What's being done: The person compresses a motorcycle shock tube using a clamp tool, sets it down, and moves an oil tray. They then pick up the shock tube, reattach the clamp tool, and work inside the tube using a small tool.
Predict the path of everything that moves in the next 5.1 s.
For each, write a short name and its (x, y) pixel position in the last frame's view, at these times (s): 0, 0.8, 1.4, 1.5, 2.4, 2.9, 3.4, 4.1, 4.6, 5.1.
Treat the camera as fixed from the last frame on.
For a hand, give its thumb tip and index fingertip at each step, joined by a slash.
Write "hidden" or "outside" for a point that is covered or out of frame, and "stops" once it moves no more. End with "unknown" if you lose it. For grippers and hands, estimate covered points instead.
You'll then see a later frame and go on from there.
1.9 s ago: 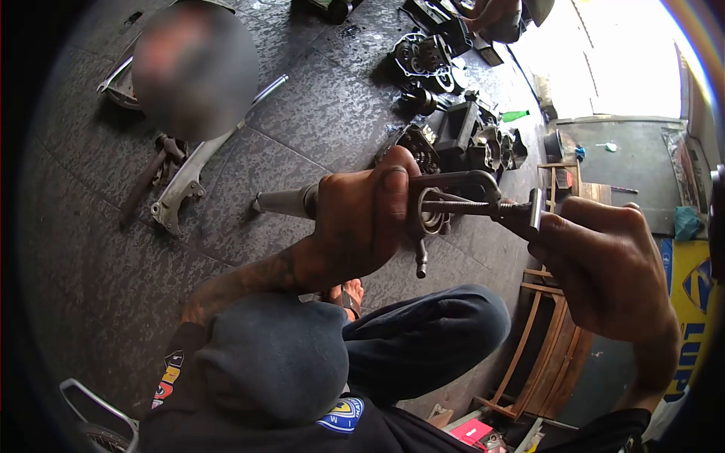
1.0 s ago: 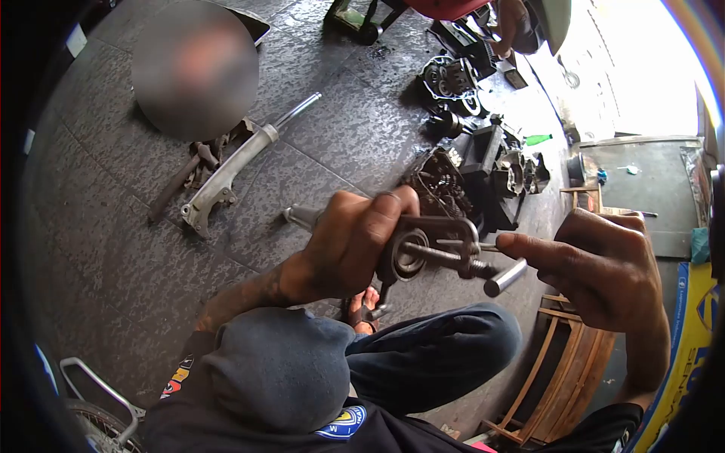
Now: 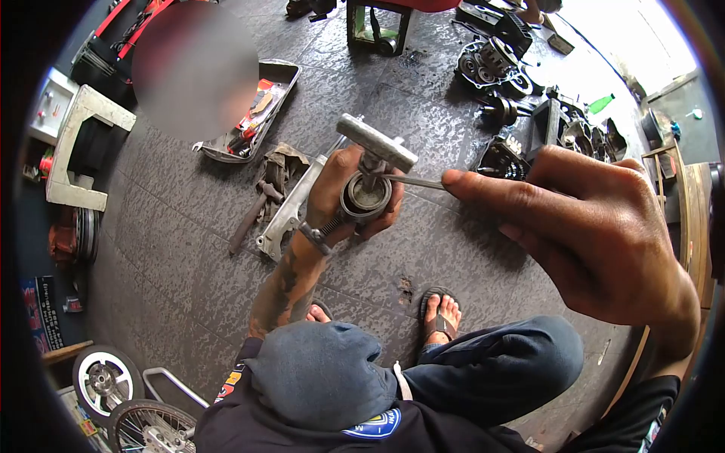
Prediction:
silver motorcycle shock tube: (366, 199) (369, 188) (364, 193) (374, 186) (383, 173) (387, 180) (397, 171) (406, 156) (420, 159) (423, 186)
T-handle metal clamp tool: (372, 164) (373, 133) (376, 153) (396, 149) (401, 137) (402, 148) (408, 144) (417, 129) (437, 134) (439, 159)
yellow-handled flat screwdriver: (439, 185) (445, 172) (412, 172) (421, 164) (442, 156) (447, 162) (446, 155) (481, 142) (438, 136) hidden
left hand: (350, 130)/(393, 172) (351, 129)/(393, 167) (365, 133)/(401, 173) (369, 128)/(408, 170) (328, 153)/(399, 139) (355, 189)/(379, 147) (389, 188)/(393, 132) (428, 177)/(399, 126) (446, 179)/(412, 127) (429, 208)/(423, 155)
right hand: (534, 227)/(475, 177) (519, 215)/(455, 168) (499, 197)/(435, 160) (512, 189)/(454, 154) (530, 191)/(464, 141) (538, 197)/(470, 150) (532, 187)/(445, 143) (512, 169)/(418, 130) (548, 166)/(445, 126) (529, 171)/(414, 144)

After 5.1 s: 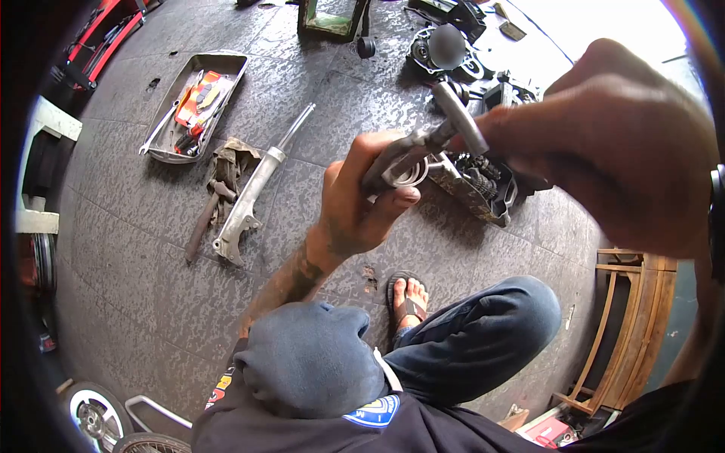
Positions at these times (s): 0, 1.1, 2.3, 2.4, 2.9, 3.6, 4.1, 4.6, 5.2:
silver motorcycle shock tube: (406, 172) (405, 173) (321, 225) (318, 224) (303, 228) (286, 218) (289, 212) (356, 171) (293, 215)
T-handle metal clamp tool: (421, 145) (424, 148) (457, 240) (455, 243) (447, 235) (417, 175) (410, 129) (408, 120) (425, 165)
yellow-handled flat screwdriver: hidden hidden (451, 213) (454, 213) (452, 219) (435, 169) (423, 137) hidden hidden
left hand: (416, 194)/(402, 141) (419, 191)/(406, 144) (439, 254)/(442, 234) (434, 259)/(435, 238) (418, 263)/(430, 243) (404, 203)/(400, 171) (400, 161)/(388, 134) (396, 157)/(385, 130) (409, 194)/(404, 168)
right hand: (527, 157)/(421, 130) (516, 168)/(466, 139) (550, 191)/(473, 183) (555, 194)/(486, 190) (515, 194)/(464, 203) (529, 188)/(467, 149) (514, 165)/(428, 131) (488, 125)/(422, 100) (512, 139)/(455, 118)

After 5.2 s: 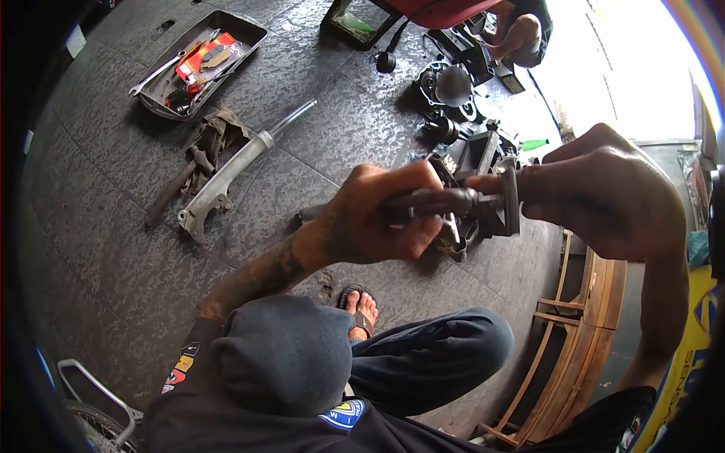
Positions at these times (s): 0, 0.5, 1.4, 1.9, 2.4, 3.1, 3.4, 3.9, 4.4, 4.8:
silver motorcycle shock tube: (317, 214) (309, 211) (320, 217) (326, 221) (315, 220) (305, 215) (410, 204) (424, 181) stops
T-handle metal clamp tool: (455, 203) (442, 166) (457, 216) (465, 247) (464, 246) (455, 232) (453, 198) (439, 157) (439, 166) (449, 168)
yellow-handled flat screwdriver: hidden (460, 182) (456, 199) (465, 221) (481, 215) hidden hidden hidden hidden hidden
left hand: (435, 223)/(436, 200) (434, 195)/(426, 167) (436, 235)/(437, 211) (433, 262)/(438, 246) (431, 270)/(425, 247) (428, 255)/(437, 228) (439, 235)/(444, 201) (429, 186)/(435, 153) (431, 194)/(433, 154) (430, 186)/(434, 157)
right hand: (538, 206)/(505, 179) (517, 228)/(479, 187) (541, 205)/(503, 178) (530, 202)/(485, 188) (529, 217)/(521, 194) (475, 241)/(460, 203) (457, 224)/(469, 203) (477, 190)/(482, 178) (483, 185)/(487, 177) (460, 187)/(474, 172)

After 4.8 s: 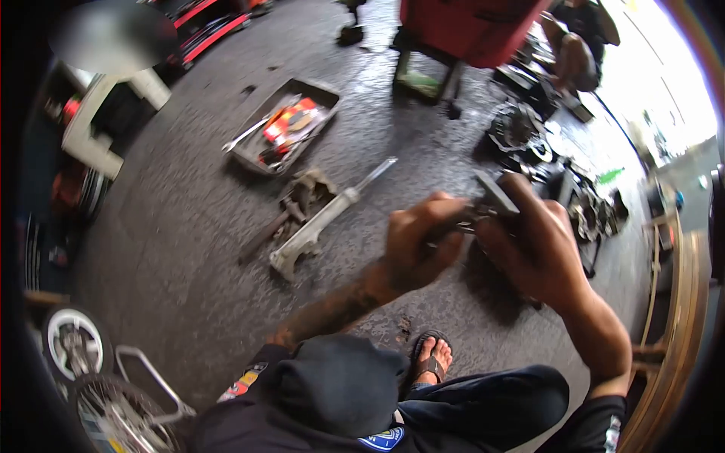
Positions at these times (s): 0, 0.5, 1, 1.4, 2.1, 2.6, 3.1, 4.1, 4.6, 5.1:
silver motorcycle shock tube: (459, 226) (458, 234) (458, 241) (467, 250) (460, 223) (451, 202) (446, 219) (297, 282) (234, 272) (224, 218)
T-handle metal clamp tool: (476, 212) (460, 195) (421, 150) (442, 169) (445, 147) (445, 138) (448, 148) (284, 240) (190, 281) (167, 232)
yellow-handled flat screwdriver: hidden hidden (520, 200) (521, 233) (525, 201) (517, 199) (507, 196) (539, 291) (331, 176) (282, 155)
thin wire retaining ring: hidden hidden hidden hidden (480, 182) (458, 167) (460, 175) hidden hidden hidden
left hand: (458, 229)/(464, 203) (450, 219)/(451, 193) (430, 177)/(440, 159) (449, 204)/(452, 181) (442, 183)/(456, 159) (440, 171)/(453, 147) (440, 180)/(453, 166) (277, 270)/(317, 256) (177, 294)/(217, 275) (166, 241)/(193, 227)
right hand: (482, 227)/(497, 212) (473, 229)/(453, 208) (480, 202)/(488, 176) (486, 219)/(508, 206) (480, 189)/(502, 167) (472, 174)/(479, 158) (475, 166)/(480, 159) (440, 286)/(461, 279) (332, 181)/(335, 175) (288, 166)/(284, 159)

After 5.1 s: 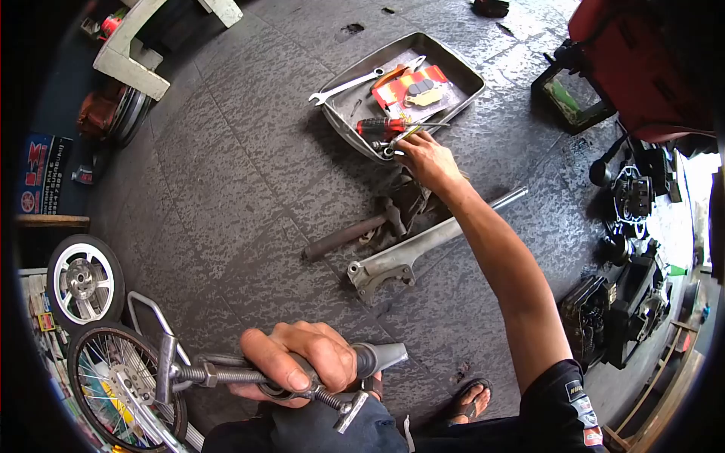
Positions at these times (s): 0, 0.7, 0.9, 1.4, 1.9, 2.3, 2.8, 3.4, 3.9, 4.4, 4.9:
silver motorcycle shock tube: (362, 360) (362, 342) (359, 335) (360, 319) (387, 349) (454, 436) (517, 452) (548, 446) outside outside outside
T-handle metal clamp tool: (232, 375) (229, 362) (224, 353) (229, 336) (253, 352) (443, 372) outside outside outside outside outside
yellow-handled flat screwdriver: (402, 142) (389, 167) (382, 159) (392, 169) (460, 247) (487, 325) stops
left hand: (232, 384)/(295, 375) (238, 372)/(296, 361) (234, 363)/(288, 352) (242, 346)/(292, 335) (247, 356)/(309, 344) (402, 433)/(481, 344) (539, 450)/(554, 393) outside/(574, 399) (566, 443)/(562, 420) outside/(572, 406) outside/(586, 398)
right hand: (405, 159)/(401, 146) (386, 179)/(388, 171) (380, 170)/(383, 162) (398, 178)/(399, 173) (453, 255)/(467, 240) (508, 316)/(514, 298) unknown

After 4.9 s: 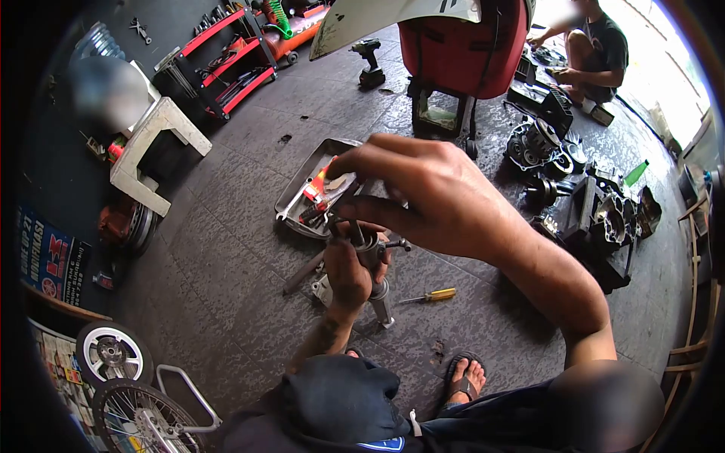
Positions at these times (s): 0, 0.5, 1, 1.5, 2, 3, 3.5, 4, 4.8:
T-handle metal clamp tool: (355, 226) (348, 213) (357, 232) (347, 224) (331, 199) (337, 210) (339, 216) (335, 222) (330, 223)
left hand: (333, 240)/(377, 225) (337, 236)/(366, 222) (341, 251)/(380, 240) (323, 240)/(375, 234) (330, 239)/(347, 219) (309, 233)/(369, 229) (315, 235)/(367, 227) (302, 238)/(356, 223) (309, 244)/(364, 227)
right hand: (355, 213)/(352, 169) (340, 207)/(388, 205) (366, 214)/(330, 203) (370, 205)/(324, 193) (324, 204)/(356, 182) (354, 224)/(326, 204) (350, 196)/(330, 191) (336, 211)/(325, 194) (338, 206)/(349, 171)

